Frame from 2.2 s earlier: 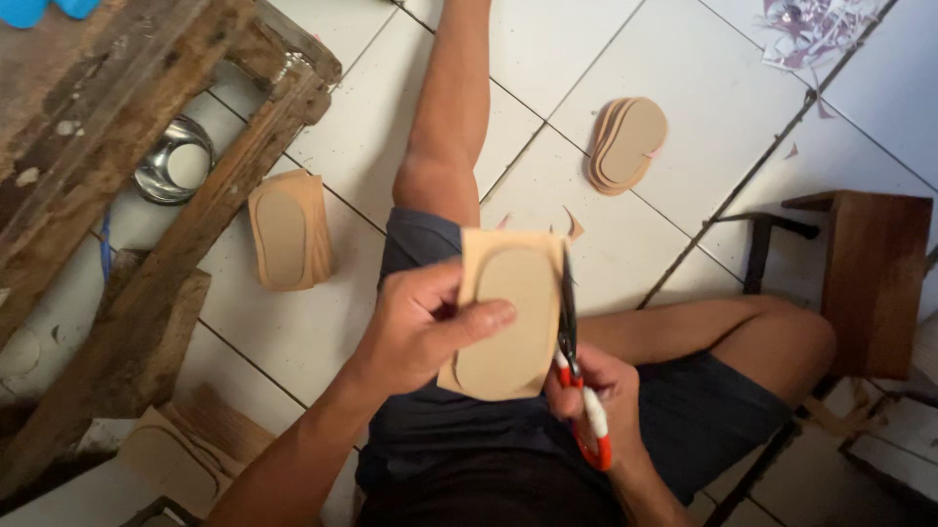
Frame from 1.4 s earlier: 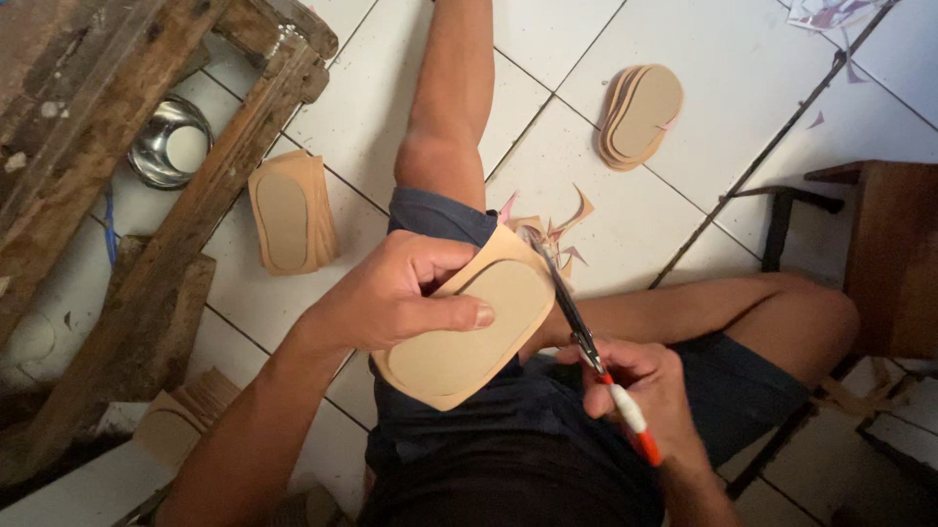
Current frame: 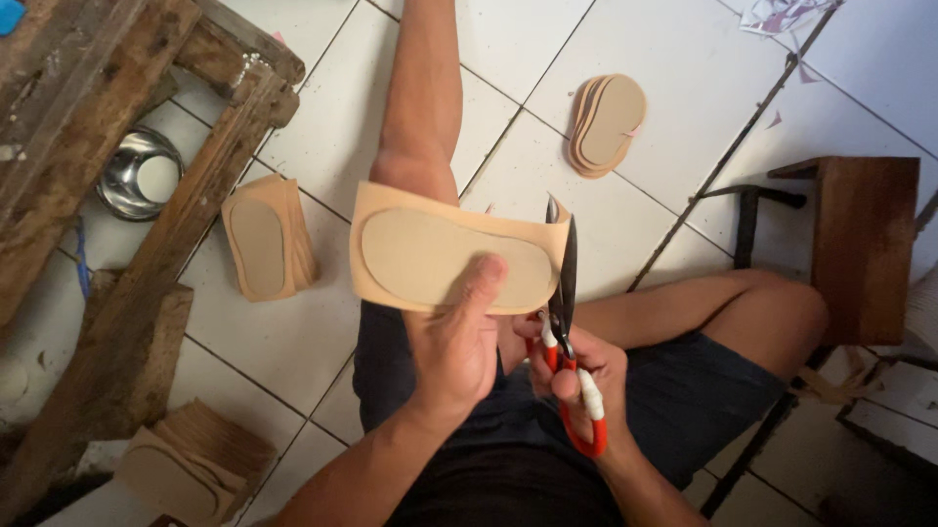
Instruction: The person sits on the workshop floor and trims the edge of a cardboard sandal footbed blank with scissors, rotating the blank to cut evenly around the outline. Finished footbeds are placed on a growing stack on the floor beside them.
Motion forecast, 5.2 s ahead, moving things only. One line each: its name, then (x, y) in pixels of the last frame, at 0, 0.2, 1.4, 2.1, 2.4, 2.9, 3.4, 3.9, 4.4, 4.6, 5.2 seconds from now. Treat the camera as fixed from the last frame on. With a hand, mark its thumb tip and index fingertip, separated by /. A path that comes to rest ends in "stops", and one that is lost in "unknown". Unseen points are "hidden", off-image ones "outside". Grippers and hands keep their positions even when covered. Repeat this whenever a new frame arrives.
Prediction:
red-handled scissors: (566, 338) (564, 336) (565, 351) (580, 353) (575, 360) (581, 343) (598, 351) (587, 352) (653, 285) (649, 282) (624, 322)
tan cardboard footbed blank: (457, 255) (456, 258) (484, 252) (508, 318) (486, 327) (468, 247) (492, 272) (474, 257) (510, 296) (516, 299) (554, 314)
left hand: (490, 267)/(477, 232) (498, 274)/(487, 231) (475, 254)/(482, 218) (497, 312)/(515, 270) (475, 326)/(498, 292) (476, 280)/(462, 241) (504, 280)/(503, 241) (485, 269)/(500, 225) (524, 304)/(505, 210) (533, 306)/(503, 208) (520, 308)/(531, 305)
right hand: (566, 385)/(525, 337) (564, 385)/(529, 350) (558, 391)/(544, 365) (576, 398)/(549, 359) (575, 405)/(543, 363) (579, 385)/(548, 350) (602, 396)/(563, 357) (591, 394)/(563, 366) (593, 331)/(588, 302) (586, 339)/(580, 312) (575, 339)/(584, 319)

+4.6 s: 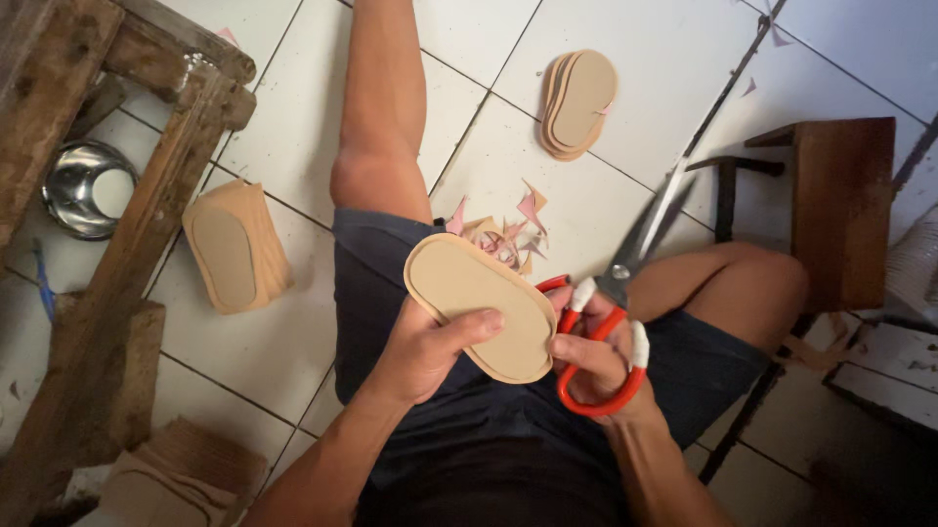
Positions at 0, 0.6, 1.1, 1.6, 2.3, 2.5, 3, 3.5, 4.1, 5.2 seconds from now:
red-handled scissors: (617, 278) (597, 318) (737, 238) (630, 171) outside outside outside (554, 247) (505, 308) (569, 382)
tan cardboard footbed blank: (479, 307) (523, 318) (636, 183) (582, 77) (626, 31) (614, 33) (604, 45) (587, 91) stops
tan cardboard footbed blank: (227, 253) (227, 253) (227, 253) (227, 253) (227, 253) (227, 253) (227, 253) (227, 253) (253, 242) (423, 132)
left hand: (493, 315)/(461, 211) (486, 315)/(498, 310) (422, 271)/(429, 245) (375, 268)/(373, 248) (691, 21)/outside (680, 5)/outside (658, 22)/outside (341, 185)/(297, 149) (189, 301)/(127, 286) (365, 308)/(381, 261)
right hand: (556, 341)/(550, 313) (550, 339)/(557, 317) (650, 235)/(674, 238) (599, 156)/(597, 186) outside outside (664, 10)/(672, 10) (547, 271)/(546, 282) (500, 327)/(504, 365) (585, 451)/(527, 376)

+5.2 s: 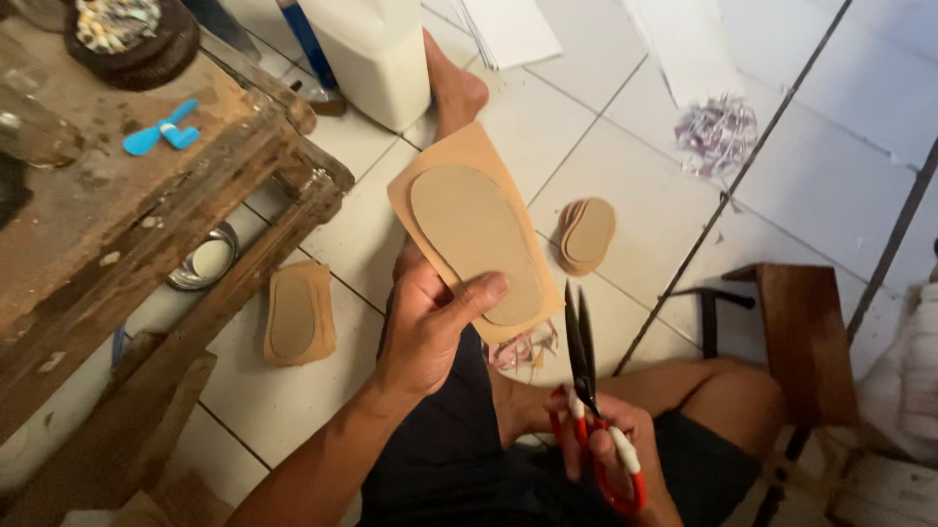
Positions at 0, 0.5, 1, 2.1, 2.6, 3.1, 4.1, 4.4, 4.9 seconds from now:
red-handled scissors: (586, 395) (580, 394) (577, 395) (580, 407) (566, 400) (575, 396) (574, 404) (572, 402) (584, 406)
tan cardboard footbed blank: (475, 239) (506, 291) (504, 308) (485, 379) (450, 350) (466, 352) (494, 329) (507, 346) (527, 374)
left hand: (493, 284)/(502, 264) (525, 321)/(525, 285) (515, 317)/(519, 286) (498, 366)/(516, 344) (518, 366)/(510, 361) (505, 332)/(493, 298) (507, 297)/(513, 274) (514, 305)/(520, 288) (536, 334)/(543, 312)
right hand: (600, 434)/(553, 400) (575, 433)/(548, 387) (572, 433)/(554, 408) (585, 448)/(558, 413) (560, 429)/(546, 413) (578, 424)/(545, 397) (577, 439)/(549, 411) (574, 438)/(555, 422) (579, 434)/(558, 428)

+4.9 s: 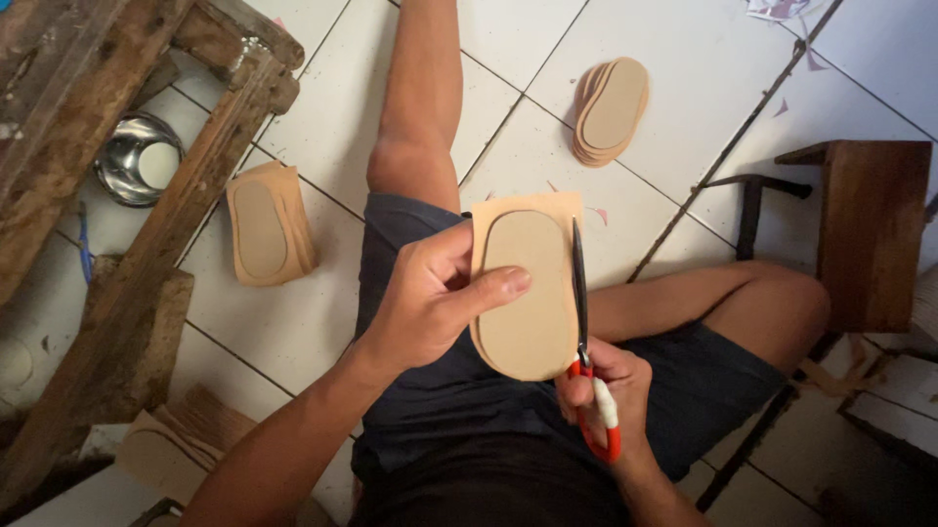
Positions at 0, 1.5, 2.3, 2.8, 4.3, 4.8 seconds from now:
red-handled scissors: (585, 348) (573, 332) (576, 327) (569, 341) (671, 156) (555, 250)
tan cardboard footbed blank: (526, 288) (461, 228) (470, 250) (455, 219) (631, 106) (614, 104)
left hand: (519, 281)/(532, 245) (491, 242)/(480, 203) (513, 266)/(507, 227) (490, 252)/(499, 208) (457, 274)/(467, 260) (267, 218)/(216, 192)
right hand: (576, 388)/(554, 368) (587, 372)/(532, 336) (583, 379)/(542, 338) (565, 389)/(546, 352) (648, 151)/(637, 177) (540, 268)/(547, 278)

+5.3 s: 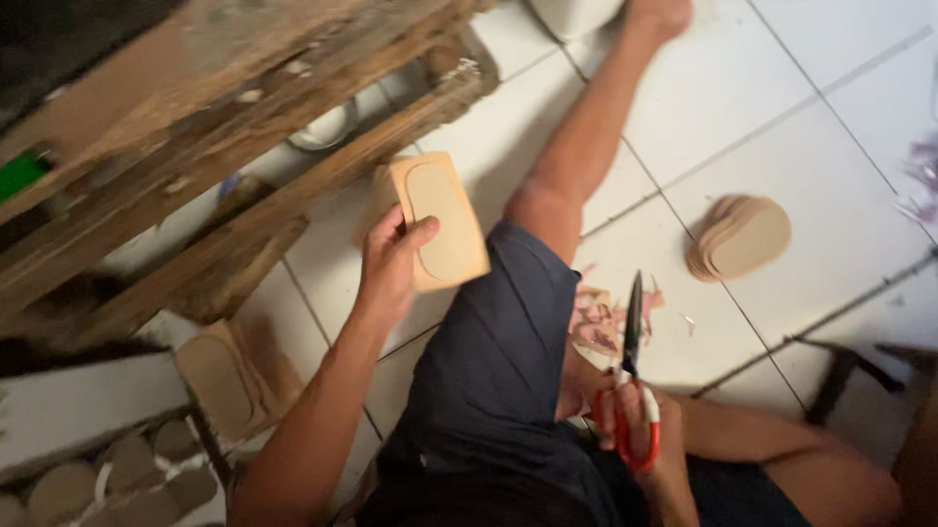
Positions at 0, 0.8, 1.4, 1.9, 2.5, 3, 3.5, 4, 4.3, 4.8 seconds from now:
red-handled scissors: (629, 369) (631, 418) (631, 426) (650, 426) (659, 428) (648, 435) (648, 418) (662, 425) (648, 433) (651, 430)
tan cardboard footbed blank: (440, 221) (617, 284) (624, 309) (641, 363) (622, 378) (601, 355) (602, 309) (634, 323) (635, 294) (657, 311)
left hand: (441, 220)/(436, 196) (599, 278)/(606, 246) (609, 312)/(619, 298) (624, 363)/(636, 346) (617, 386)/(631, 374) (607, 327)/(619, 331) (614, 319)/(609, 283) (640, 347)/(649, 299) (629, 333)/(645, 299) (628, 304)/(637, 279)
right hand: (629, 381)/(604, 404) (622, 457)/(604, 413) (623, 459)/(605, 424) (641, 463)/(612, 431) (658, 469)/(620, 420) (650, 476)/(615, 431) (642, 451)/(610, 410) (664, 469)/(620, 413) (646, 477)/(612, 428) (636, 470)/(618, 427)

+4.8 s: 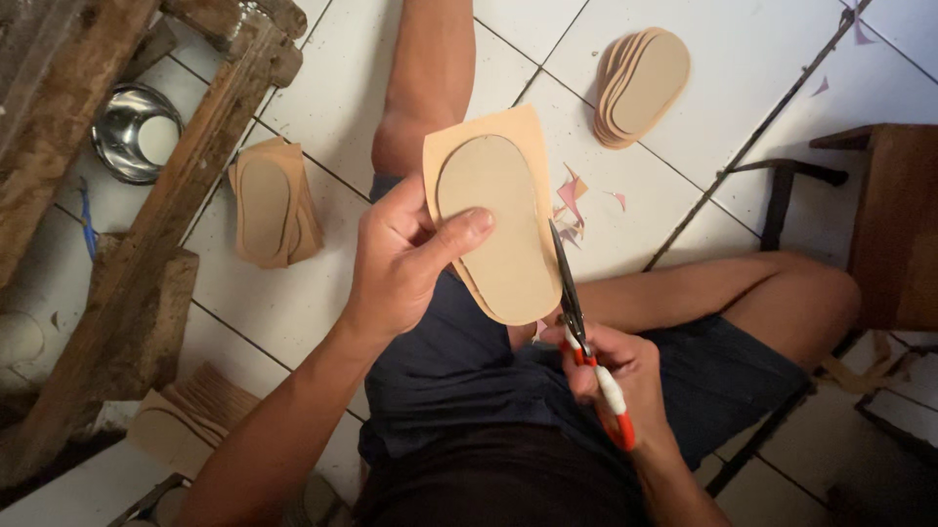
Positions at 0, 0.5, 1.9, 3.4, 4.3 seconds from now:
red-handled scissors: (577, 332) (588, 331) (581, 317) (634, 299) (600, 210)
tan cardboard footbed blank: (494, 220) (523, 260) (475, 253) (558, 312) (640, 82)
left hand: (475, 221)/(481, 187) (513, 265)/(523, 227) (492, 263)/(480, 220) (531, 301)/(538, 300) (421, 251)/(424, 229)
right hand: (568, 381)/(549, 340) (586, 376)/(565, 359) (581, 362)/(548, 317) (577, 327)/(584, 328) (581, 218)/(589, 233)

